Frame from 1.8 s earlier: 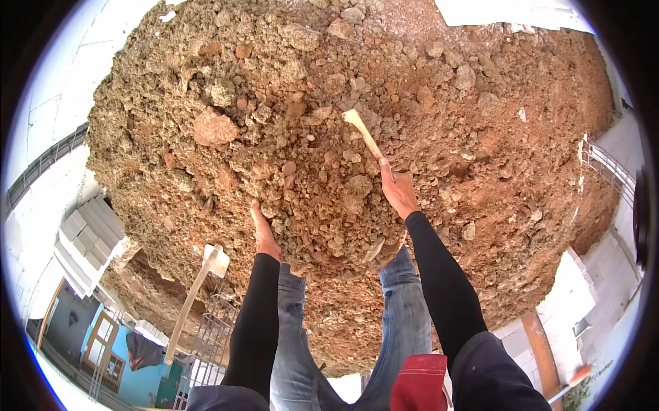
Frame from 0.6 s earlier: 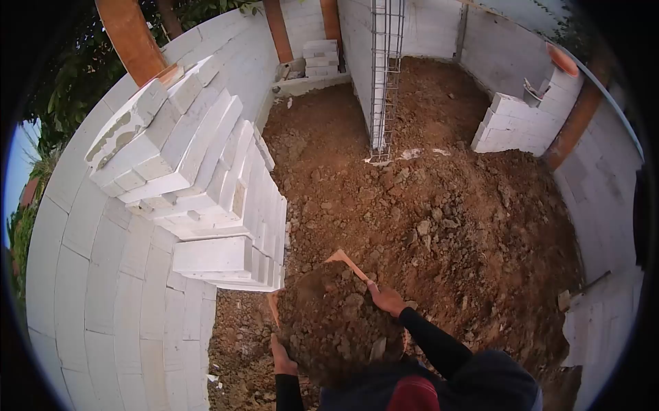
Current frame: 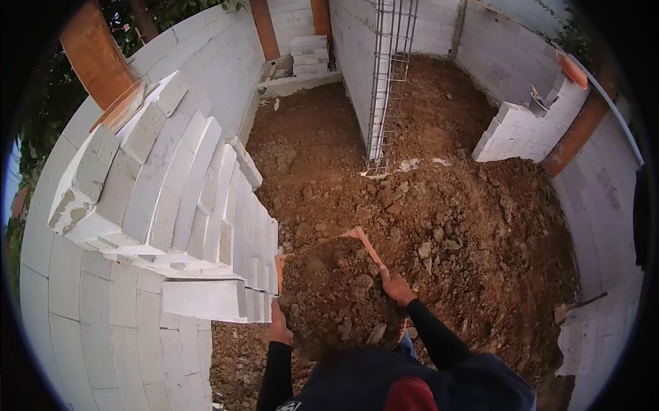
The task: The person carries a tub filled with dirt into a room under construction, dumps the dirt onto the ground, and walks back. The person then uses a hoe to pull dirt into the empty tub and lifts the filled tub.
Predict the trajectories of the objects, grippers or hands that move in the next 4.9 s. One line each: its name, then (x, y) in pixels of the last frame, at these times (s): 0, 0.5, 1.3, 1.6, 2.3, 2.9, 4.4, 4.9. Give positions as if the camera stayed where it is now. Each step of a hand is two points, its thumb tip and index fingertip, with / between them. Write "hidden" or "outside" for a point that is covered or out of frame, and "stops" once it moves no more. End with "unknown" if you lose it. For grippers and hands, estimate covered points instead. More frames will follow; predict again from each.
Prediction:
orange plastic scoop tub: (335, 293) (336, 212) (316, 131) (312, 105) (315, 73) (314, 70) (297, 71) (303, 45)
left hand: (271, 299)/(272, 301) (283, 228)/(290, 233) (276, 135)/(278, 148) (280, 104)/(284, 115) (290, 76)/(294, 83) (293, 66)/(295, 73) (279, 72)/(280, 72) (284, 56)/(283, 63)
right hand: (380, 267)/(391, 288) (374, 181)/(383, 200) (342, 111)/(348, 126) (336, 91)/(341, 102) (333, 64)/(338, 69) (330, 68)/(331, 73) (324, 52)/(328, 53) (308, 43)/(311, 45)

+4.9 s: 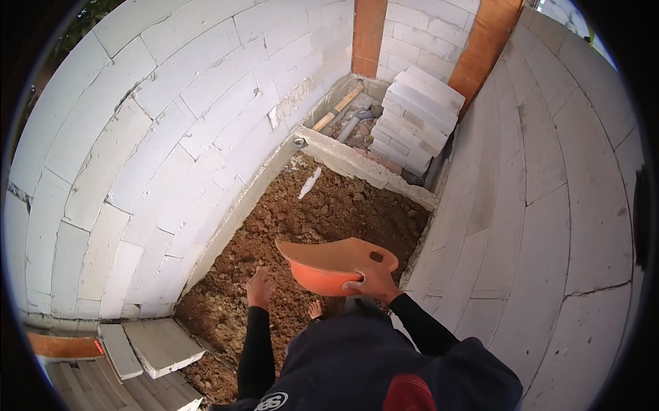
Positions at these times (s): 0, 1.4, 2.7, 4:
orange plastic scoop tub: (335, 265) hidden (222, 362) outside
left hand: (260, 268)/(260, 270) (330, 403)/(338, 400) outside outside
right hand: (347, 284)/(359, 276) (308, 277)/(321, 271) (212, 357)/(217, 348) outside

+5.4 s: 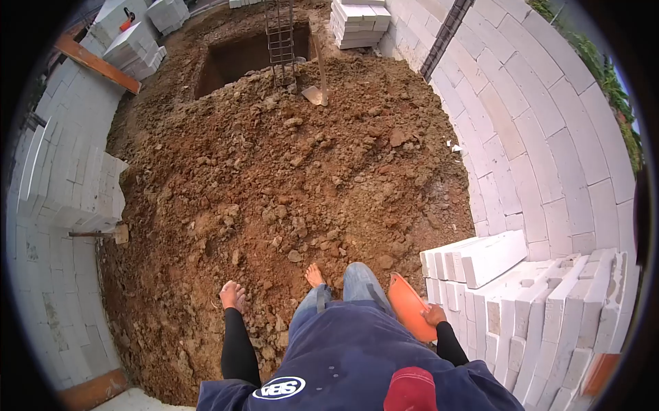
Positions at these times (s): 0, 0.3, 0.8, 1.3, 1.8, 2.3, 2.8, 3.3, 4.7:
orange plastic scoop tub: (412, 308) (394, 306) (385, 257) (399, 178) (404, 140) (414, 119) (406, 104) stops
hoe with wooden handle: (320, 72) (320, 72) (320, 72) (320, 72) (320, 72) (313, 71) (314, 76) (328, 99) outside
left hand: (233, 281)/(232, 281) (261, 209)/(261, 209) (237, 186)/(238, 191) (262, 118)/(259, 126) (305, 22)/(298, 29) (321, 25)/(309, 29) (327, 33)/(321, 34) (339, 37)/(336, 44) outside
right hand: (420, 313)/(426, 306) (398, 304)/(404, 301) (399, 221)/(404, 222) (399, 136)/(402, 135) (404, 79)/(406, 80) (422, 70)/(422, 70) (385, 50)/(388, 58) (341, 55)/(339, 58) outside

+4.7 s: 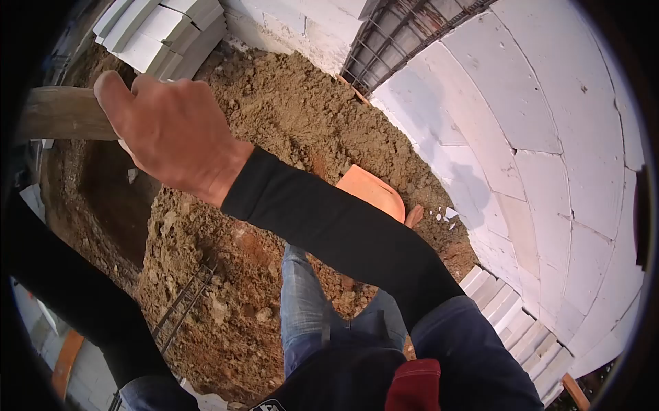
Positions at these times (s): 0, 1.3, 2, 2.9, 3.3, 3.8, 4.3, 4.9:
hoe with wooden handle: (62, 113) (256, 115) (370, 181) (332, 123) (361, 157) (356, 239) (246, 91) (311, 173)
right hand: (134, 117)/(128, 92) (359, 160)/(362, 145) (423, 241)/(430, 228) (393, 160)/(396, 151) (415, 191)/(418, 182) (415, 312)/(422, 302) (318, 146)/(323, 137) (362, 212)/(367, 206)

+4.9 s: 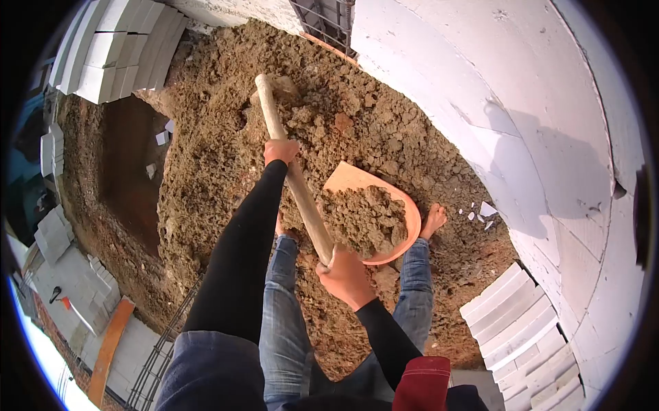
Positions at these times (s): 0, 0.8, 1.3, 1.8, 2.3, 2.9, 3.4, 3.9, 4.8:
hoe with wooden handle: (292, 170) (275, 228) (262, 180) (358, 288) (226, 212) (288, 189) (319, 253) (312, 257) (302, 262)
left hand: (288, 139)/(285, 143) (307, 238)/(305, 241) (242, 154)/(239, 159) (364, 275)/(363, 279) (235, 207)/(235, 211) (282, 167)/(276, 170) (327, 238)/(327, 243) unknown
right hand: (322, 263)/(335, 247) (383, 335)/(389, 317) (282, 253)/(294, 241) (447, 366)/(457, 353) (329, 299)/(332, 283) (298, 275)/(312, 268) (391, 350)/(404, 337) unknown

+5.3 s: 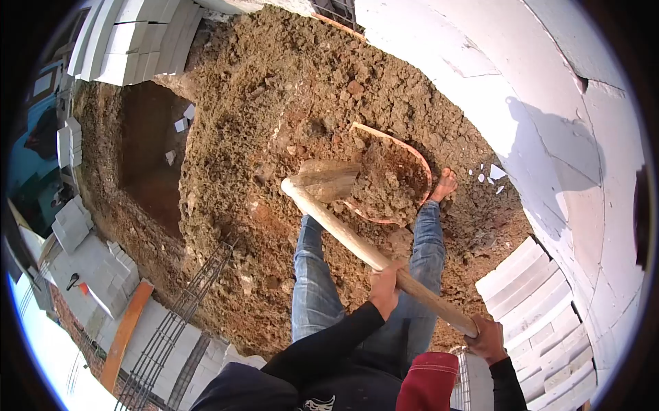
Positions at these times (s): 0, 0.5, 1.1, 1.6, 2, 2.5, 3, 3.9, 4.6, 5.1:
orange plastic scoop tub: (386, 177) (386, 177) (386, 177) (386, 177) (386, 177) (378, 173) (386, 183) (339, 225) (332, 321) (375, 378)
hoe with wooden handle: (371, 257) (228, 185) (238, 191) (228, 183) (227, 186) (235, 176) (235, 176) (235, 176) hidden hidden
left hand: (398, 258)/(395, 260) (225, 235)/(222, 227) (226, 228)/(234, 227) (198, 230)/(204, 232) (189, 247)/(208, 235) (335, 212)/(346, 221) (340, 202)/(344, 217) (253, 234)/(265, 232) (270, 348)/(255, 301) (376, 402)/(381, 380)
right hand: (463, 335)/(470, 323) (317, 289)/(332, 267) (433, 249)/(437, 246) (443, 217)/(446, 216) (427, 175)/(429, 176) (396, 143)/(404, 141) (393, 140)/(401, 146) (407, 226)/(408, 249) (392, 364)/(374, 369) (386, 398)/(371, 399)

